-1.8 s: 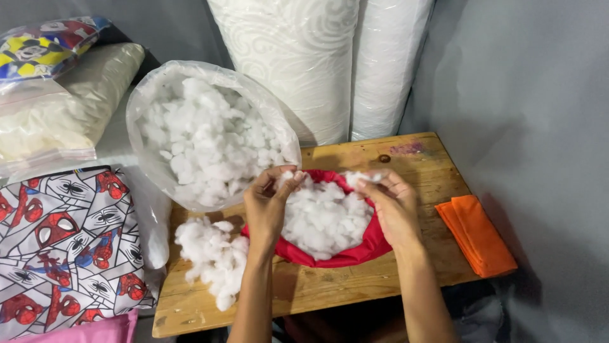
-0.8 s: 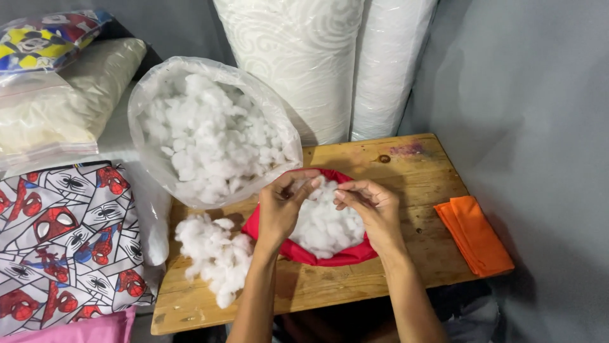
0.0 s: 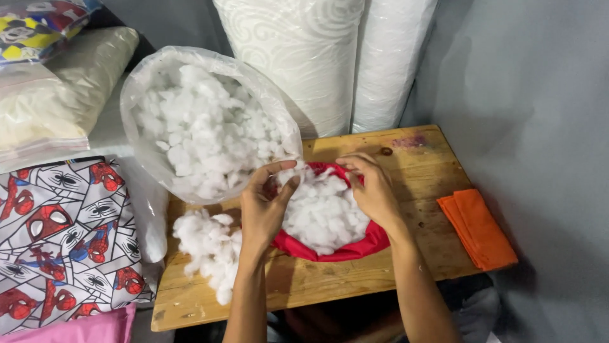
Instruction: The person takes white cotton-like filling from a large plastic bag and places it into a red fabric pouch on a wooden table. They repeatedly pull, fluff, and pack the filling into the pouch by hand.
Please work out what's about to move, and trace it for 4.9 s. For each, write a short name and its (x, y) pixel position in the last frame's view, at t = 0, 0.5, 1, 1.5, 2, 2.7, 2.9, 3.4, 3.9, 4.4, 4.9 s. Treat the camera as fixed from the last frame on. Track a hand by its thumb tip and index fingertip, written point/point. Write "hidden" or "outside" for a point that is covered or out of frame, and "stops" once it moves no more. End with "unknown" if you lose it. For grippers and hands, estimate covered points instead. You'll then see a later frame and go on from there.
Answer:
clump of white filling: (215, 257) (215, 257) (215, 257) (215, 257) (215, 257) (215, 257) (215, 257) (215, 257) (215, 257) (227, 258) (244, 267)
left hand: (297, 181)/(291, 166) (344, 217)/(352, 199) (460, 309)/(467, 275) (415, 340)/outside (330, 287)/(329, 312) (308, 276)/(311, 302) (301, 276)/(301, 304) (262, 265)/(271, 292) (203, 282)/(219, 307) (206, 263)/(198, 239) (223, 285)/(226, 256)
right hand: (351, 173)/(337, 160) (364, 166)/(361, 158) (365, 160)/(358, 159) (361, 179)/(356, 173) (393, 211)/(389, 201) (369, 209)/(369, 206) (393, 207)/(391, 206) (435, 280)/(426, 278) (435, 272)/(439, 266) (239, 286)/(236, 263) (247, 271)/(251, 258)

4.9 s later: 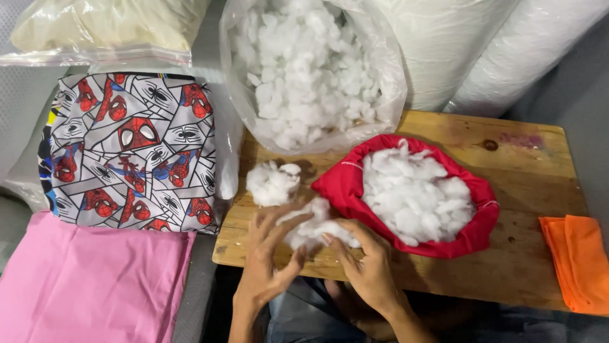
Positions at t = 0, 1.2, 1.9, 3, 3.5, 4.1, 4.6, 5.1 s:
red fabric pouch: (411, 196) (411, 196) (411, 196) (411, 196) (411, 196) (411, 196) (415, 198) (416, 175)
clump of white filling: (312, 229) (293, 234) stops
left hand: (304, 247)/(311, 218) (355, 183)/(355, 169) (462, 212)/(451, 176) (405, 143)/(404, 135) (450, 174)/(455, 152) (420, 209)/(420, 212) (467, 220)/(458, 185) (466, 192)/(458, 158)
right hand: (329, 240)/(334, 226) (519, 213)/(514, 206) (464, 191)/(477, 169) (503, 178)/(508, 169) (478, 177)/(474, 166) (492, 201)/(516, 192) (504, 193)/(499, 181) (480, 186)/(499, 170)

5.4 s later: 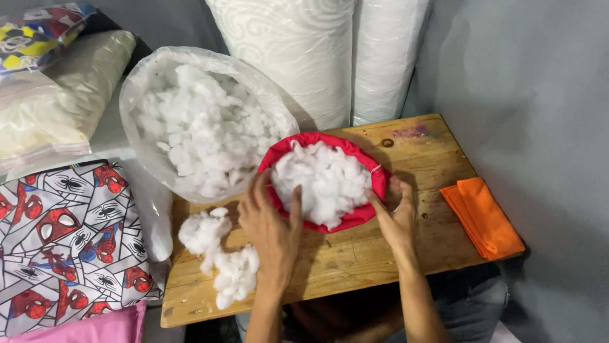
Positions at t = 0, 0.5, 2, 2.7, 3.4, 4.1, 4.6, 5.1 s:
red fabric pouch: (324, 182) (317, 177) (314, 173) stops
clump of white filling: (235, 274) (235, 274) (262, 242) (253, 242) (253, 242) (253, 242) (253, 242) (257, 238)
left hand: (302, 190)/(270, 169) (292, 208)/(250, 184) (286, 251)/(279, 231) (291, 246)/(294, 232) (302, 240)/(303, 228) (313, 245)/(306, 223) (298, 239)/(303, 246) (266, 249)/(265, 243)
right hand: (368, 193)/(393, 178) (368, 194)/(380, 186) (297, 247)/(290, 239) (309, 246)/(310, 237) (318, 238)/(323, 232) (321, 239)/(323, 228) (311, 247)/(312, 233) (313, 150)/(315, 145)

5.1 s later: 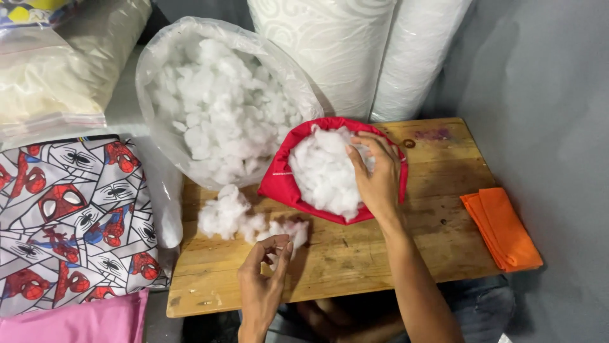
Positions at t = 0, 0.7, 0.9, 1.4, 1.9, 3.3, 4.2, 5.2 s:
clump of white filling: (284, 236) (289, 238) (289, 240) (313, 245) (319, 244) (308, 241) (303, 247) (324, 243)
left hand: (289, 248)/(287, 241) (279, 251)/(283, 242) (269, 250)/(274, 240) (329, 265)/(312, 218) (318, 249)/(318, 233) (306, 242)/(303, 225) (292, 231)/(300, 222) (321, 238)/(319, 227)
right hand: (349, 148)/(351, 143) (310, 242)/(301, 228) (316, 242)/(312, 235) (328, 241)/(328, 237) (336, 245)/(341, 217) (329, 230)/(328, 225) (314, 253)/(312, 223) (328, 236)/(328, 222)

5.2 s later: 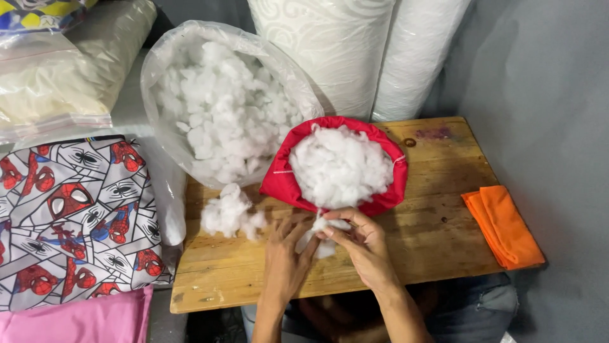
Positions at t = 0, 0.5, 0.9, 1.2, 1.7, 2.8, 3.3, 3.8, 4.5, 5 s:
clump of white filling: (322, 236) (310, 238) (302, 243) (302, 243) (302, 243) (302, 243) (291, 239) (276, 241) (282, 244) (277, 250)
left hand: (319, 233)/(317, 222) (331, 237)/(322, 213) (257, 219)/(259, 221) (298, 191)/(295, 187) (314, 174)/(313, 173) (300, 242)/(268, 212) (288, 249)/(287, 238) (274, 244)/(266, 234) (280, 248)/(275, 236) (283, 254)/(291, 240)
right hand: (326, 231)/(326, 217) (327, 235)/(331, 222) (351, 219)/(353, 206) (377, 176)/(386, 168) (390, 176)/(393, 162) (319, 225)/(315, 218) (325, 239)/(311, 229) (317, 236)/(318, 225) (354, 176)/(346, 164) (303, 246)/(298, 240)

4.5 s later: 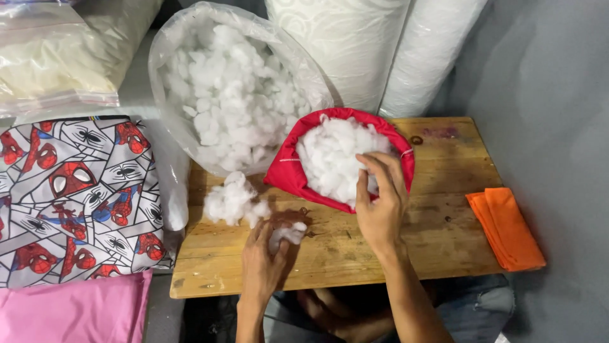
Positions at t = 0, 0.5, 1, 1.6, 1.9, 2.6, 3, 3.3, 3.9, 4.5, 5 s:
clump of white filling: (287, 234) (285, 240) (288, 235) (276, 239) (272, 238) (276, 240) (275, 240) (291, 235) (298, 235) (292, 233) (271, 230)
left hand: (283, 239)/(278, 227) (287, 245)/(296, 231) (278, 234)/(289, 230) (269, 234)/(277, 232) (266, 235)/(267, 235) (273, 235)/(280, 232) (272, 236)/(280, 232) (285, 232)/(290, 227) (296, 224)/(292, 227) (297, 224)/(292, 213) (269, 218)/(266, 209)
right hand: (365, 170)/(358, 157) (308, 238)/(303, 232) (324, 234)/(322, 222) (319, 233)/(316, 226) (362, 179)/(359, 167) (318, 150)/(320, 128) (344, 162)/(339, 156) (301, 243)/(298, 218) (317, 236)/(322, 218) (319, 245)/(325, 233) (346, 167)/(351, 159)

